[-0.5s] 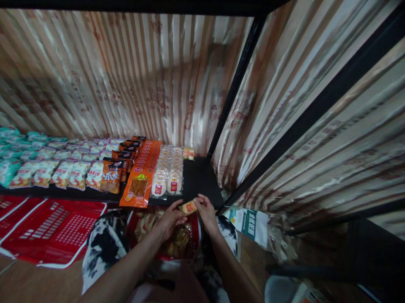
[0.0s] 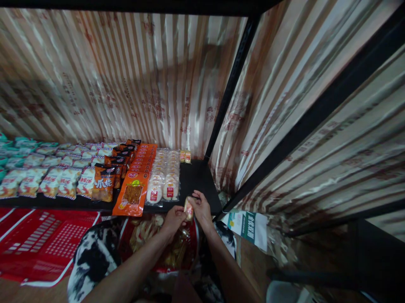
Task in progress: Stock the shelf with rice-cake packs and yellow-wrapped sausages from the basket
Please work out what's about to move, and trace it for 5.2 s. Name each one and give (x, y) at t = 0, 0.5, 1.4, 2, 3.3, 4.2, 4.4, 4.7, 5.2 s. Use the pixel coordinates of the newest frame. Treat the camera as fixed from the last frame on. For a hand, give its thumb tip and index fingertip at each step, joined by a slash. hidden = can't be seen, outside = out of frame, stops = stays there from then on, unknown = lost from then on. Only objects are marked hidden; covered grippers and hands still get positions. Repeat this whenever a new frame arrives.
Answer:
small yellow snack pack: (189, 210) (193, 191) (198, 174) (198, 165) (196, 159) stops
right hand: (189, 197)/(194, 192) (194, 196)/(195, 193) (200, 180)/(200, 175) (200, 171)/(202, 166) (197, 165)/(200, 160) (196, 165)/(196, 160) (196, 165)/(196, 160) (197, 166)/(197, 161) (193, 177)/(191, 175)

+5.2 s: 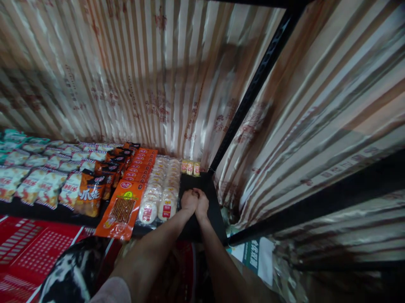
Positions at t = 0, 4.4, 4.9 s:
left hand: (194, 194)/(196, 197) (143, 264)/(145, 260) (149, 258)/(147, 257)
right hand: (195, 194)/(192, 190) (159, 274)/(158, 261) (159, 274)/(156, 262)

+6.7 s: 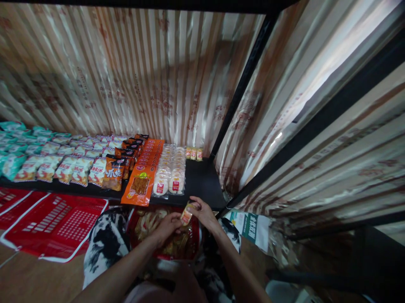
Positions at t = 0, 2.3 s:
small yellow snack pack: (187, 215) (209, 165)
left hand: (185, 221)/(185, 218) (206, 174)/(208, 171)
right hand: (188, 208)/(189, 198) (207, 172)/(209, 170)

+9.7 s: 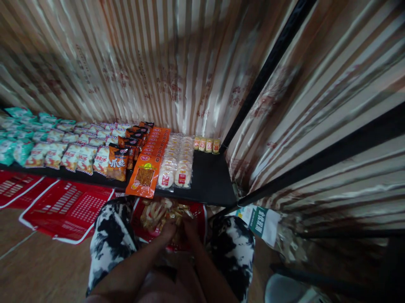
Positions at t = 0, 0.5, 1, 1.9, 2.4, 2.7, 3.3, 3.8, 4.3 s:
small yellow snack pack: hidden (178, 221) (178, 222) (179, 223) (180, 220) (183, 218) (186, 219) (198, 205) (203, 196)

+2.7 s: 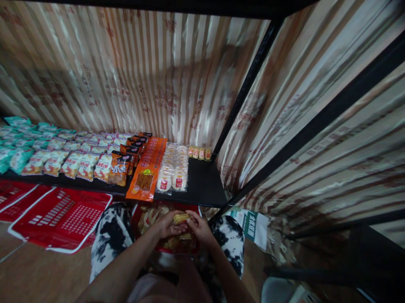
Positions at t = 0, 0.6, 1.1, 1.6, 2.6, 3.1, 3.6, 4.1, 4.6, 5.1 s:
small yellow snack pack: (181, 218) (184, 218) (194, 205) (199, 196) (206, 174) (207, 164) (212, 159) (216, 158) stops
left hand: (182, 210)/(187, 219) (186, 209)/(188, 214) (191, 205)/(191, 205) (198, 198)/(197, 197) (202, 177)/(204, 176) (205, 168)/(206, 166) (210, 162)/(212, 160) (214, 161)/(215, 159) (213, 159)/(215, 159) (213, 157)/(214, 158)
right hand: (187, 219)/(185, 213) (190, 215)/(188, 217) (200, 206)/(195, 212) (203, 199)/(198, 203) (209, 181)/(209, 176) (210, 170)/(210, 166) (213, 168)/(214, 161) (211, 167)/(215, 161) (211, 165)/(215, 159) (210, 164)/(215, 158)

